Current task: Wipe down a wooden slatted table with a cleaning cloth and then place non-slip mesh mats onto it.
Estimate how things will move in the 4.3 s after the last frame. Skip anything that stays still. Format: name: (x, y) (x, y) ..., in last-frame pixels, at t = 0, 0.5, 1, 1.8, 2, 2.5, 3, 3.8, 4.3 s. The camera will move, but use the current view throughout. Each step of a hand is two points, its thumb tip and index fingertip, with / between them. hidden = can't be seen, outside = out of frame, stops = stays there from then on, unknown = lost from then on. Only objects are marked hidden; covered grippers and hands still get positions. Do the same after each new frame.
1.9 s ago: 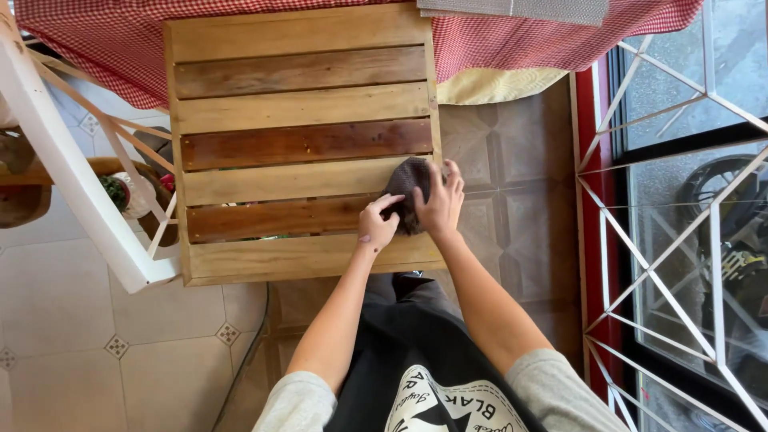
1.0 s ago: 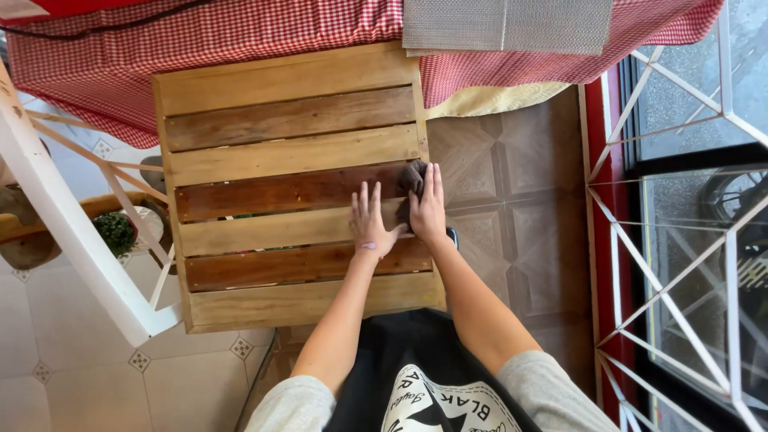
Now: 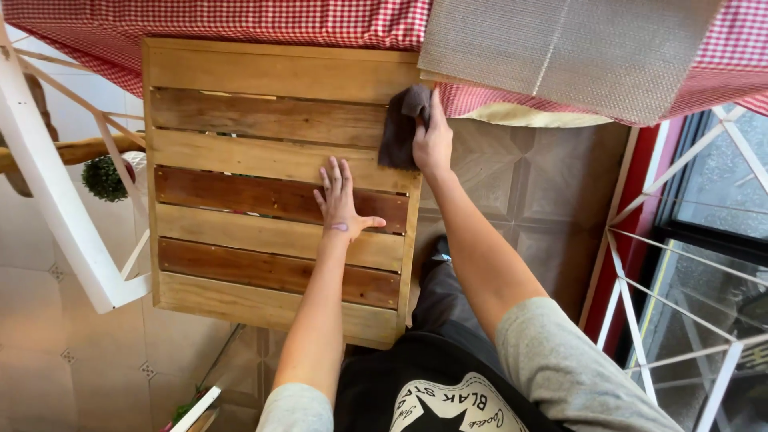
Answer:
dark brown cleaning cloth: (402, 126) (418, 224) (419, 277) (410, 268) (411, 232) (409, 124) (405, 171) (380, 251) (360, 295)
left hand: (385, 225)/(340, 157) (401, 201)/(377, 157) (402, 215)/(395, 178) (392, 261)/(393, 231) (394, 270)/(393, 241) (390, 279)/(390, 248) (393, 257)/(393, 227) (374, 251)/(372, 235) (349, 295)/(339, 285)
right hand: (419, 116)/(439, 88) (432, 224)/(452, 195) (430, 281)/(448, 257) (403, 248)/(411, 221) (401, 210)/(404, 180) (389, 161)/(392, 124) (416, 210)/(398, 195) (391, 263)/(385, 233) (375, 298)/(370, 271)

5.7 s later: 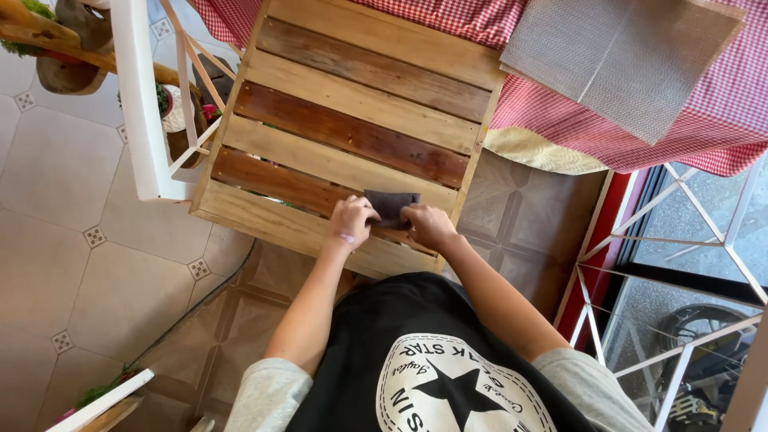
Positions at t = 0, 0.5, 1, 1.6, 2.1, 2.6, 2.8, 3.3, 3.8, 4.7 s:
dark brown cleaning cloth: (391, 208) (394, 220) (400, 212) (398, 210) (419, 205) (384, 180) (351, 166) (410, 150) (319, 128) (443, 192)
left hand: (369, 224)/(378, 221) (385, 221)/(381, 193) (386, 223)/(370, 194) (382, 227)/(376, 218) (335, 220)/(319, 163) (341, 222)/(324, 162) (339, 224)/(325, 163) (343, 218)/(323, 158) (344, 221)/(333, 171) (337, 221)/(314, 159)
right hand: (410, 228)/(406, 220) (404, 220)/(407, 199) (420, 203)/(432, 177) (380, 221)/(404, 195) (392, 208)/(422, 192) (358, 183)/(384, 164) (331, 176)/(347, 150) (411, 172)/(408, 144) (324, 149)/(322, 118) (438, 214)/(437, 185)

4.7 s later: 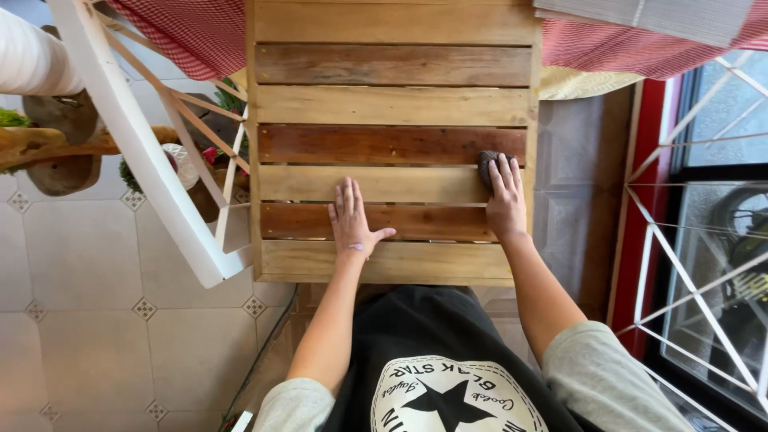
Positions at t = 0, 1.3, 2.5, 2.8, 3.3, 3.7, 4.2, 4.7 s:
dark brown cleaning cloth: (494, 169) (604, 152) outside outside outside (542, 8) (469, 85) (451, 94)
gray mesh mat: outside outside outside outside outside (496, 63) (461, 146) (462, 147)
gray mesh mat: hidden hidden outside outside outside (500, 60) (464, 148) (464, 146)
left hand: (396, 234)/(352, 181) (601, 152)/(585, 147) outside outside (495, 20)/(480, 20) (462, 127)/(444, 130) (462, 217)/(448, 226) (466, 223)/(453, 238)
right hand: (495, 192)/(487, 164) (627, 147)/(618, 140) outside outside outside outside (456, 63)/(457, 55) (443, 77)/(439, 59)

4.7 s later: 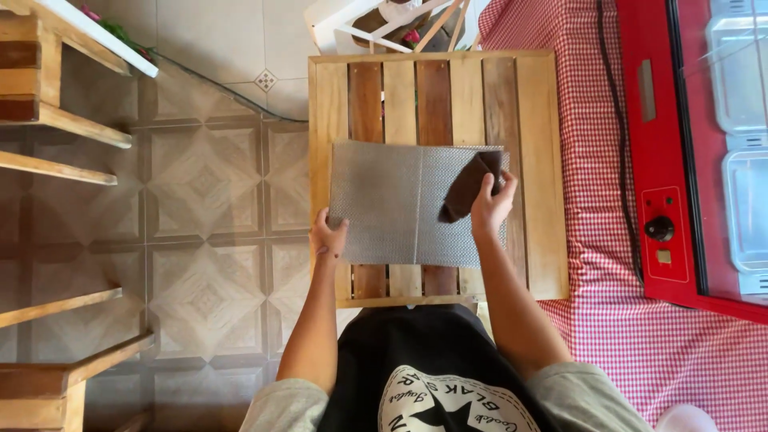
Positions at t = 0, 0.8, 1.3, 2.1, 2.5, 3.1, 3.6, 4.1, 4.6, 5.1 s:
dark brown cleaning cloth: (470, 186) (432, 185) (427, 202) (450, 212) (453, 187) (503, 211) (389, 229) (385, 224) (431, 219) (450, 214)
gray mesh mat: (419, 205) (413, 202) (418, 208) (431, 166) (432, 137) (426, 170) (434, 220) stops
gray mesh mat: (420, 205) hidden hidden hidden (431, 132) (421, 113) stops
left hand: (343, 221)/(327, 208) (365, 261)/(347, 231) (358, 276)/(356, 231) (368, 233)/(366, 188) (375, 204)/(369, 166) (376, 241)/(379, 212) (369, 286)/(368, 250) (370, 278)/(359, 203) stops
right hand: (486, 174)/(503, 170) (405, 222)/(417, 196) (417, 218)/(428, 205) (443, 230)/(468, 211) (451, 209)/(469, 189) (499, 228)/(507, 215) (384, 247)/(403, 225) (364, 240)/(378, 207) (423, 229)/(426, 200) (440, 219)/(450, 195)

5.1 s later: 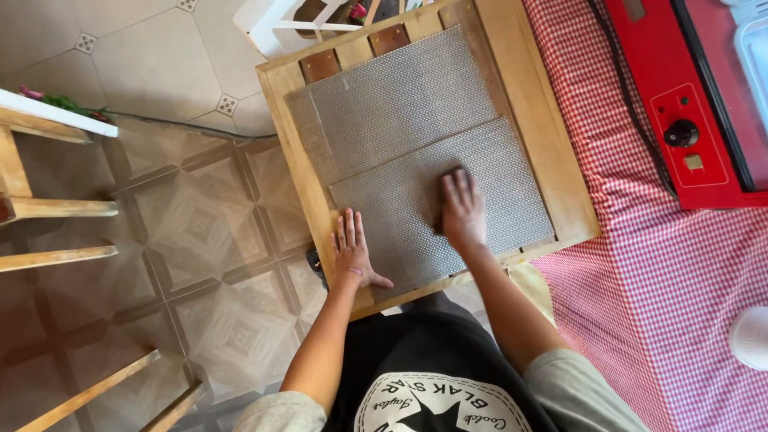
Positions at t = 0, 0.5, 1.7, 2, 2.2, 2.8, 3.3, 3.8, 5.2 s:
dark brown cleaning cloth: (454, 196) (393, 197) (406, 204) (404, 205) (406, 203) (482, 184) (424, 191) (487, 192) (413, 202)
gray mesh mat: (440, 210) (440, 210) (440, 210) (440, 210) (440, 210) (440, 210) (432, 194) (430, 196) (426, 193)
left hand: (392, 286)/(353, 210) (391, 286)/(353, 210) (393, 282)/(354, 206) (397, 281)/(366, 204) (414, 273)/(377, 199) (420, 271)/(384, 194) (418, 255)/(396, 175) (418, 251)/(401, 170) (399, 234)/(399, 171)
right hand: (444, 204)/(448, 177) (382, 208)/(373, 186) (394, 218)/(388, 195) (395, 217)/(392, 193) (394, 218)/(392, 194) (470, 192)/(471, 171) (419, 206)/(416, 189) (477, 211)/(477, 183) (401, 229)/(405, 201)

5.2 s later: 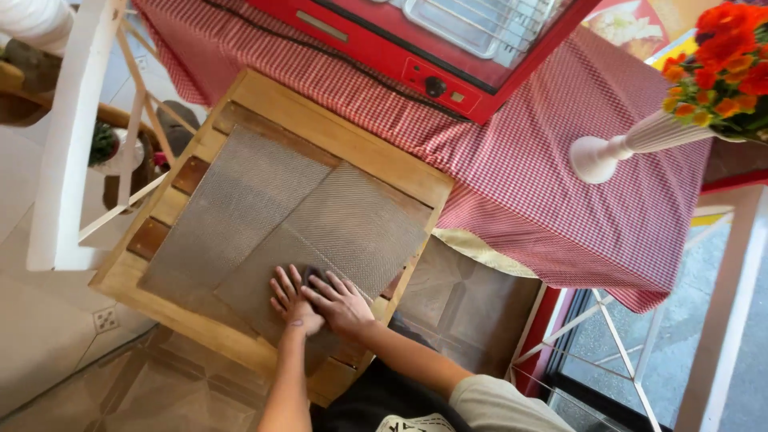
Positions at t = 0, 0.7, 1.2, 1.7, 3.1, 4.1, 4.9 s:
dark brown cleaning cloth: (314, 283) (398, 224) (333, 262) (354, 219) (350, 294) (326, 231) (318, 218)
gray mesh mat: (324, 264) (337, 278) (323, 275) (302, 267) (314, 277) stops
left hand: (334, 310)/(290, 266) (342, 339)/(294, 279) (344, 332)/(286, 286) (350, 310)/(280, 294) (339, 329)/(276, 301) stops
right hand: (324, 311)/(307, 289) (396, 244)/(383, 223) (348, 277)/(324, 262) (365, 230)/(350, 215) (347, 302)/(331, 283) (326, 244)/(313, 223) (319, 235)/(308, 211)

